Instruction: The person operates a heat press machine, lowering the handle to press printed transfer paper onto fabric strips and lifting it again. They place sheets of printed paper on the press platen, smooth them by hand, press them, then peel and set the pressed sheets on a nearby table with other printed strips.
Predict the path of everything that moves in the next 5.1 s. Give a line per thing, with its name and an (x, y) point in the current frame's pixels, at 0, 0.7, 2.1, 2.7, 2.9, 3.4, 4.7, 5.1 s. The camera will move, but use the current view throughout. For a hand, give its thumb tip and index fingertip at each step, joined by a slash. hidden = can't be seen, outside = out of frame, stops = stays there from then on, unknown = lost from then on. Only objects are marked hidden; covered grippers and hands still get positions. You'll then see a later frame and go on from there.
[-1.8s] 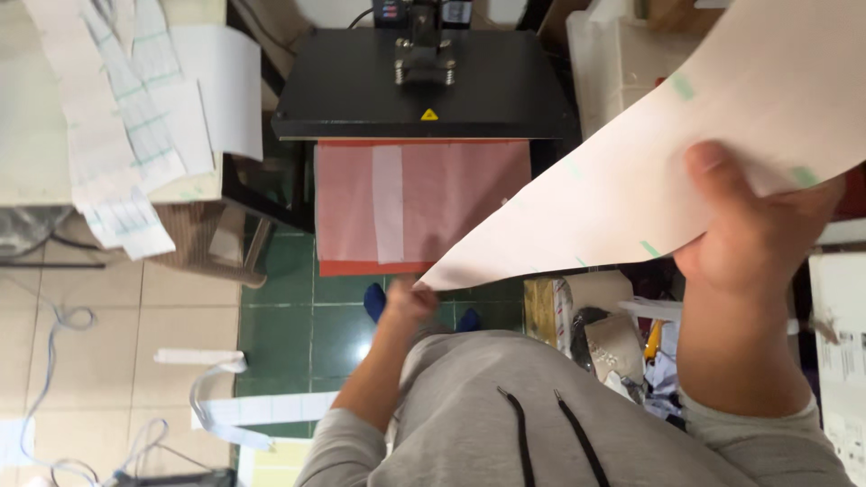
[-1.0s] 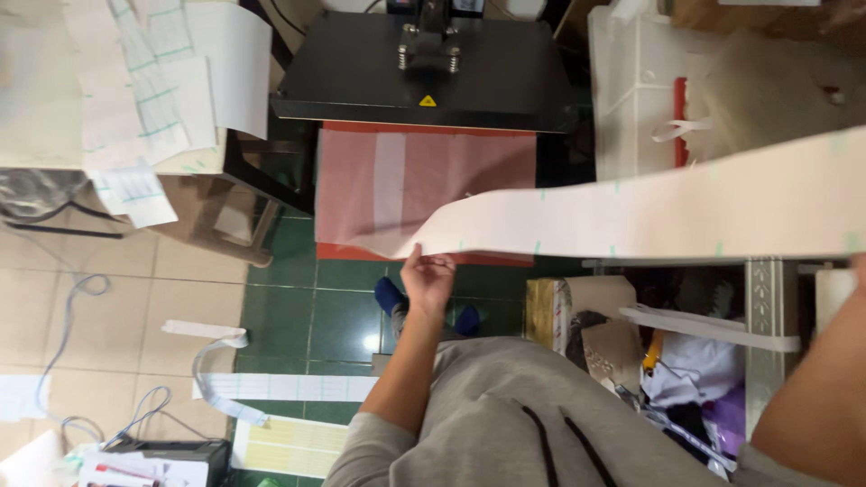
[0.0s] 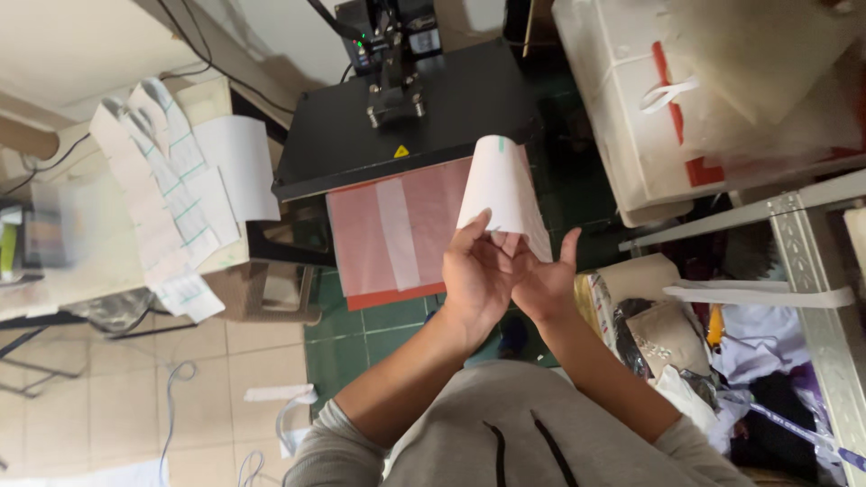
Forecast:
long white transfer paper strip: (498, 187) (475, 209) (448, 220) (443, 229) (442, 230) (436, 225) (444, 232) (440, 235)
left hand: (481, 214)/(497, 202) (398, 225)/(409, 226) (365, 234)/(364, 236) (354, 242)/(351, 238) (355, 237)/(353, 237) (356, 242)/(339, 230) (383, 240)/(369, 236) (324, 270)/(323, 265)
right hand: (579, 234)/(513, 227) (617, 205)/(597, 197) (547, 196)/(546, 193) (546, 202)/(543, 204) (550, 209)/(558, 215) (526, 207)/(532, 190) (520, 215)/(527, 199) (521, 214)/(528, 197)

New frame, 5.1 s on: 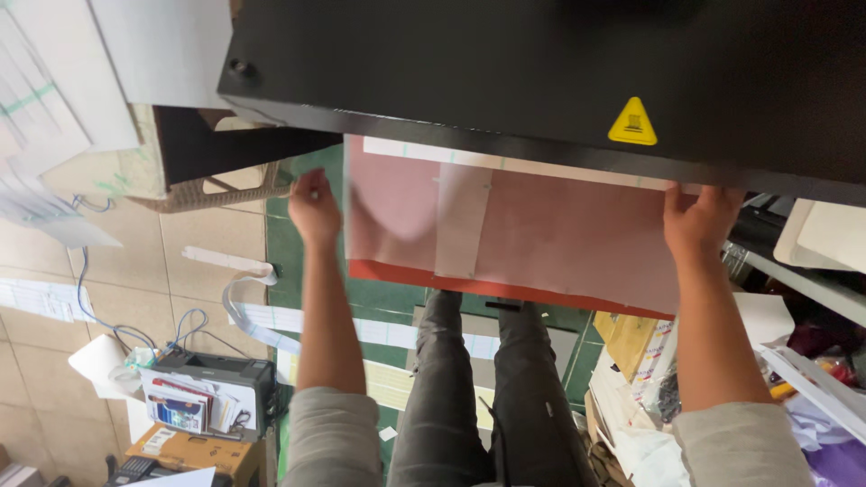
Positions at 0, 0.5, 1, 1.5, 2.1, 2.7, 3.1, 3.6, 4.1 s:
long white transfer paper strip: (528, 166) (530, 165) (408, 158) hidden hidden hidden (416, 154) (416, 154) hidden
red sliding press tray with translucent cover sheet: (514, 227) (514, 227) (514, 227) (514, 227) (514, 227) (514, 227) (518, 231) (519, 223) (527, 195)
left hand: (324, 169)/(322, 157) (353, 230)/(356, 217) (463, 207)/(470, 193) (592, 176)/(589, 166) (595, 176)/(597, 162) (542, 197)/(544, 180) (480, 297)/(481, 293) (492, 288)/(501, 285) (509, 241)/(516, 232)
right hand: (671, 183)/(703, 161) (676, 185)/(706, 166) (655, 186)/(683, 165) (634, 196)/(647, 182) (732, 153)/(726, 152) (651, 205)/(663, 184) (525, 275)/(526, 267) (514, 294)/(515, 279) (523, 243)/(516, 242)

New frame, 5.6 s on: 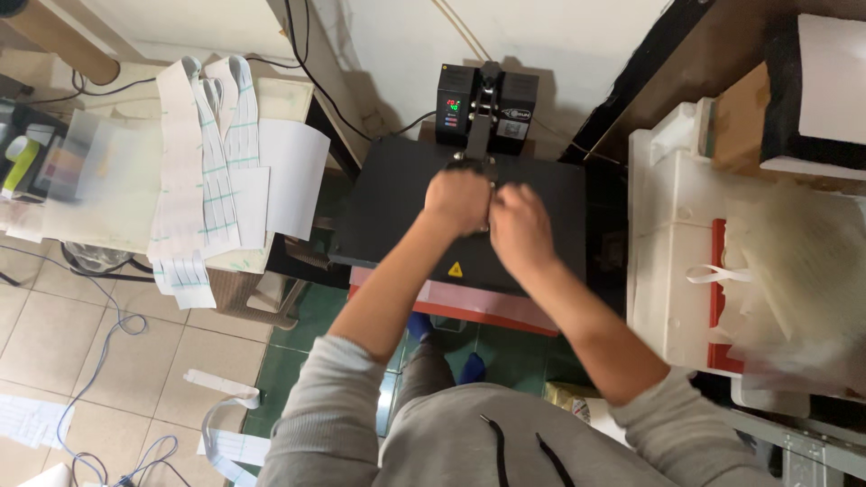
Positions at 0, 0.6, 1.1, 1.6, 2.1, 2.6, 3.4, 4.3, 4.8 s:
black heat press lid with lever handle: (463, 214) (465, 227) (466, 239) stops
left hand: (477, 218)/(470, 208) (472, 309)/(466, 299) (475, 316)/(471, 311) (478, 313)/(475, 310) (480, 307)/(477, 301) (362, 344)/(365, 323) (245, 382)/(243, 377) (192, 293)/(197, 288) (171, 245)/(173, 243)
right hand: (494, 213)/(495, 216) (478, 306)/(477, 308) (479, 328)/(476, 331) (482, 325)/(481, 327) (481, 315)/(482, 318) (452, 317)/(459, 282) (279, 348)/(275, 329) (267, 276)/(272, 259) (276, 277)/(289, 262)

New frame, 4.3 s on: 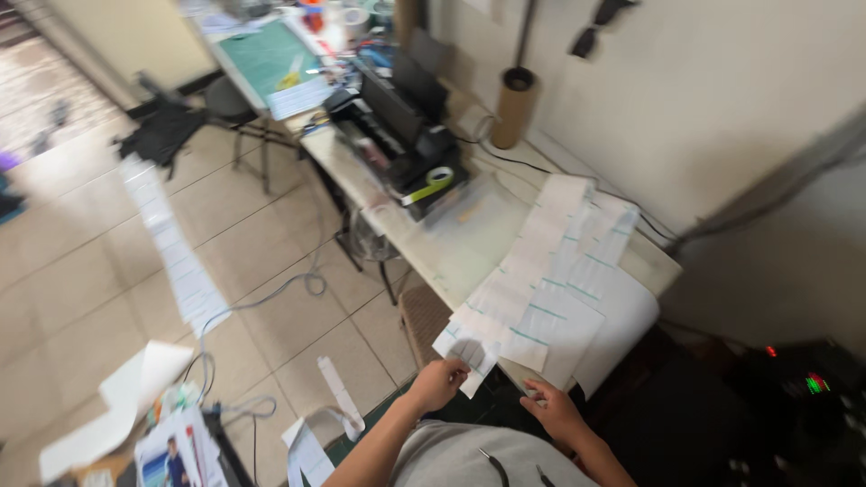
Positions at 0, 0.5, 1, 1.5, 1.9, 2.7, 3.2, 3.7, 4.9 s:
left hand: (465, 375)/(468, 370) (527, 362)/(524, 356) unknown
right hand: (521, 400)/(525, 381) (535, 413)/(545, 401) (520, 442)/(535, 433) outside/(558, 482) outside outside outside unknown

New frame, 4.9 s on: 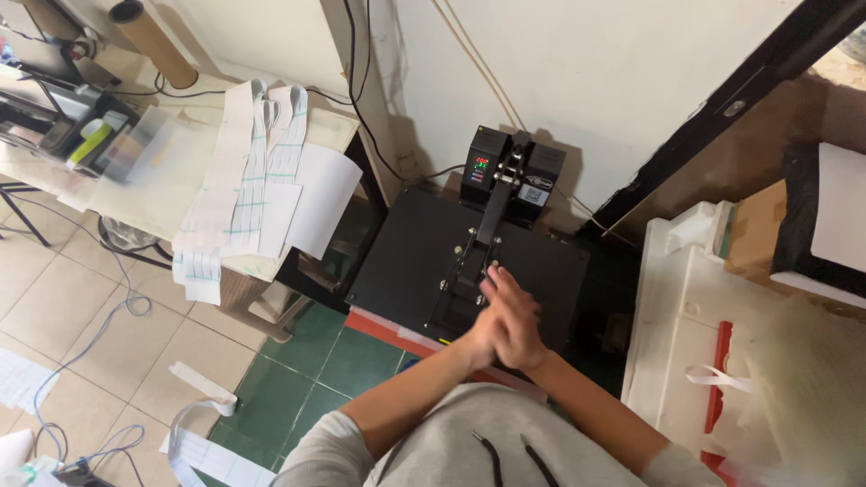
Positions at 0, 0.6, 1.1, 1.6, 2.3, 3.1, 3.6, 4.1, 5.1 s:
left hand: (507, 292)/(520, 286) (482, 364)/(499, 323) (416, 324)/(413, 316) (453, 324)/(453, 311) (451, 343)/(451, 325) (455, 348)/(457, 333) (453, 346)/(454, 330) (450, 347)/(452, 331) (452, 345)/(454, 339)
right hand: (502, 316)/(496, 279) (521, 306)/(471, 310) (523, 347)/(526, 340) (499, 349)/(506, 337) (485, 359)/(491, 346) (485, 363)/(490, 350) (485, 361)/(492, 348) (485, 364)/(491, 351) (496, 367)/(491, 360)

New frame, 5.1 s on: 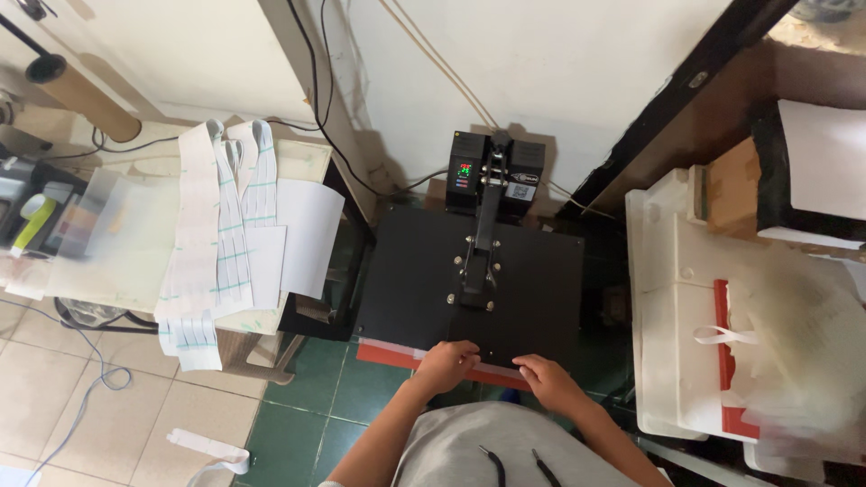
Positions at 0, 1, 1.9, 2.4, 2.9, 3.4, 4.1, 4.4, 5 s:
left hand: (476, 358)/(475, 351) (449, 359)/(455, 354) (457, 385)/(459, 379) (462, 406)/(462, 395) (456, 423)/(455, 412) (464, 427)/(464, 410) (471, 429)/(470, 414) stops
right hand: (522, 369)/(514, 363) (499, 390)/(498, 382) (501, 405)/(502, 396) (508, 419)/(509, 416) stops

